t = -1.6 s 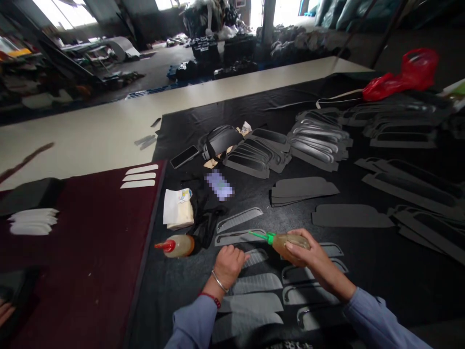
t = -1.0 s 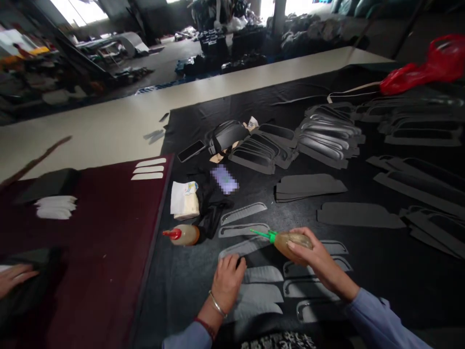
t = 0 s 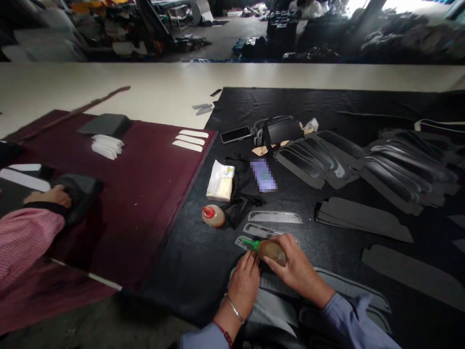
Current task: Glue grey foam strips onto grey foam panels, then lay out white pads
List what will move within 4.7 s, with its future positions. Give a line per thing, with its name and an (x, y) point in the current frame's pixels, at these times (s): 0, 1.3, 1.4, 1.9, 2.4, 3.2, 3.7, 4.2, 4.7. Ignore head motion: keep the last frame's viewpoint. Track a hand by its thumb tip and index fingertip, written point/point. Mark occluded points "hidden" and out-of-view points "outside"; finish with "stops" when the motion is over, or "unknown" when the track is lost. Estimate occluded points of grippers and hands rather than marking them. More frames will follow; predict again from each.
glue bottle with green nozzle: (270, 251) (325, 289) (329, 292) (344, 310) (359, 296) (335, 291) (276, 278) (262, 275) (273, 276)
left hand: (254, 270)/(260, 258) (261, 269)/(262, 259) (261, 270)/(262, 259) (261, 270)/(262, 258) (265, 265)/(263, 257) (271, 301)/(272, 280) (268, 299)/(266, 275) (269, 298)/(266, 279) (269, 298)/(265, 275)
right hand: (269, 257)/(268, 244) (323, 297)/(320, 280) (327, 301)/(324, 283) (343, 318)/(340, 301) (361, 293)/(358, 282) (340, 290)/(333, 277) (273, 285)/(276, 267) (261, 283)/(258, 265) (272, 284)/(269, 268)

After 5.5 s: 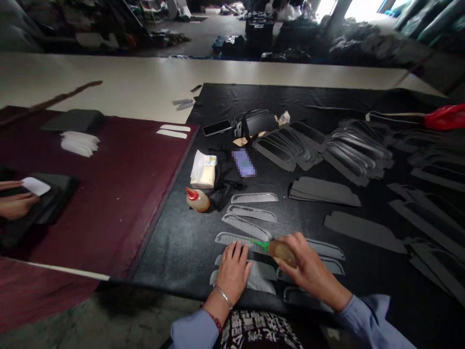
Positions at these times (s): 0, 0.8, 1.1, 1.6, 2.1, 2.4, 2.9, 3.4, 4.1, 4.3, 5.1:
glue bottle with green nozzle: (280, 251) (305, 266) (304, 264) (307, 255) (298, 264) (271, 266) (246, 268) (248, 265) (275, 273) (287, 277) (306, 284)
left hand: (247, 263)/(248, 246) (248, 262)/(253, 248) (249, 263)/(253, 248) (251, 264)/(249, 250) (249, 286)/(248, 268) (246, 288)/(243, 266) (251, 293)/(244, 271) (251, 294)/(245, 267) (251, 294)/(251, 272) (250, 293)/(252, 272) (256, 291)/(252, 273)
right hand: (279, 258)/(276, 246) (304, 275)/(301, 260) (302, 271)/(300, 259) (307, 260)/(309, 251) (294, 265)/(297, 253) (267, 272)/(271, 257) (245, 277)/(243, 261) (248, 273)/(244, 259) (275, 281)/(271, 268) (287, 287)/(283, 271) (306, 293)/(301, 277)

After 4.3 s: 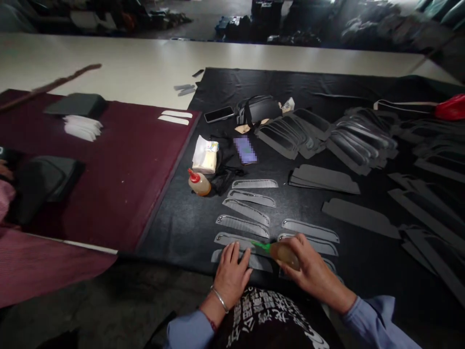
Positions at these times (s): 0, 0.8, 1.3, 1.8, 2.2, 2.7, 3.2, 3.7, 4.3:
glue bottle with green nozzle: (283, 253) (307, 261) (315, 271) (273, 259) (250, 256) (226, 263) (241, 263) (274, 273) (299, 281)
left hand: (248, 269)/(250, 250) (254, 267)/(250, 251) (252, 265)/(250, 251) (245, 266)/(247, 253) (253, 277)/(245, 254) (242, 277)/(242, 268) (240, 277)/(242, 264) (247, 283)/(247, 266) (255, 287)/(255, 269)
right hand: (282, 261)/(279, 248) (300, 267)/(296, 254) (308, 276)/(304, 261) (272, 260)/(274, 244) (255, 258)/(258, 242) (236, 269)/(233, 254) (252, 267)/(247, 255) (279, 276)/(272, 265) (298, 285)/(291, 271)

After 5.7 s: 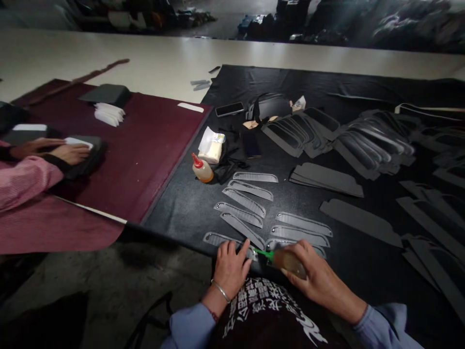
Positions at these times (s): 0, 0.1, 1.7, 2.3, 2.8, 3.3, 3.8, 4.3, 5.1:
glue bottle with green nozzle: (286, 262) (285, 261) (180, 197) stops
grey foam strip: (304, 225) (304, 225) (304, 225) (304, 225) (304, 225) (304, 225) (304, 225) (303, 227) (344, 224)
grey foam panel: (360, 222) (360, 222) (360, 222) (360, 222) (360, 222) (360, 222) (360, 222) (334, 220) (340, 230)
right hand: (286, 268)/(282, 255) (284, 268)/(281, 254) (174, 209)/(179, 192) (256, 203)/(255, 201) (351, 228)/(357, 210) (336, 235)/(328, 229) (346, 254)/(342, 246) (362, 235)/(362, 218) (371, 233)/(363, 220)

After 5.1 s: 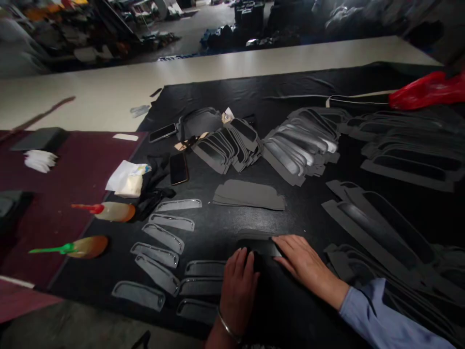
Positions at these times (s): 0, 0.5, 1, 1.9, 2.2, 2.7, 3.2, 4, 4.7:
grey foam strip: (260, 247) (262, 246) (261, 246) (268, 249) (267, 247) (267, 247) (270, 246) (266, 248) (268, 243)
left hand: (251, 271)/(254, 254) (248, 264)/(250, 245) (247, 262)/(251, 245) (252, 262)/(256, 248) stops
right hand: (278, 257)/(271, 243) (275, 251)/(269, 239) (276, 251)/(269, 239) (298, 250)/(299, 254) (299, 248)/(300, 253) (301, 248)/(300, 251) (298, 243)/(302, 249) (261, 227)/(252, 219) (300, 263)/(304, 257)

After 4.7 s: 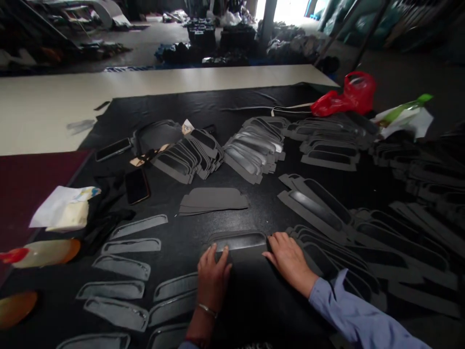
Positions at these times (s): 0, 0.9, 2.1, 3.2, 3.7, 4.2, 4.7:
grey foam strip: (240, 241) (241, 241) (255, 243) (293, 203) stops
grey foam strip: (179, 285) (179, 285) (179, 285) (179, 285) (179, 285) (180, 285) (187, 274)
grey foam panel: (242, 248) (241, 248) (257, 253) (293, 210) stops
grey foam panel: (214, 200) (214, 200) (214, 200) (241, 246) (237, 250) stops
left hand: (225, 262)/(227, 248) (225, 262)/(227, 248) (239, 248)/(234, 252) (163, 281)/(162, 278) (158, 324)/(164, 315) (185, 280)/(192, 287) (194, 271)/(197, 267)
right hand: (267, 251)/(269, 244) (267, 249)/(270, 247) (296, 244)/(302, 256) (242, 259)/(240, 255) (216, 274)/(214, 273) (209, 269)/(214, 276) (211, 294)/(215, 298)

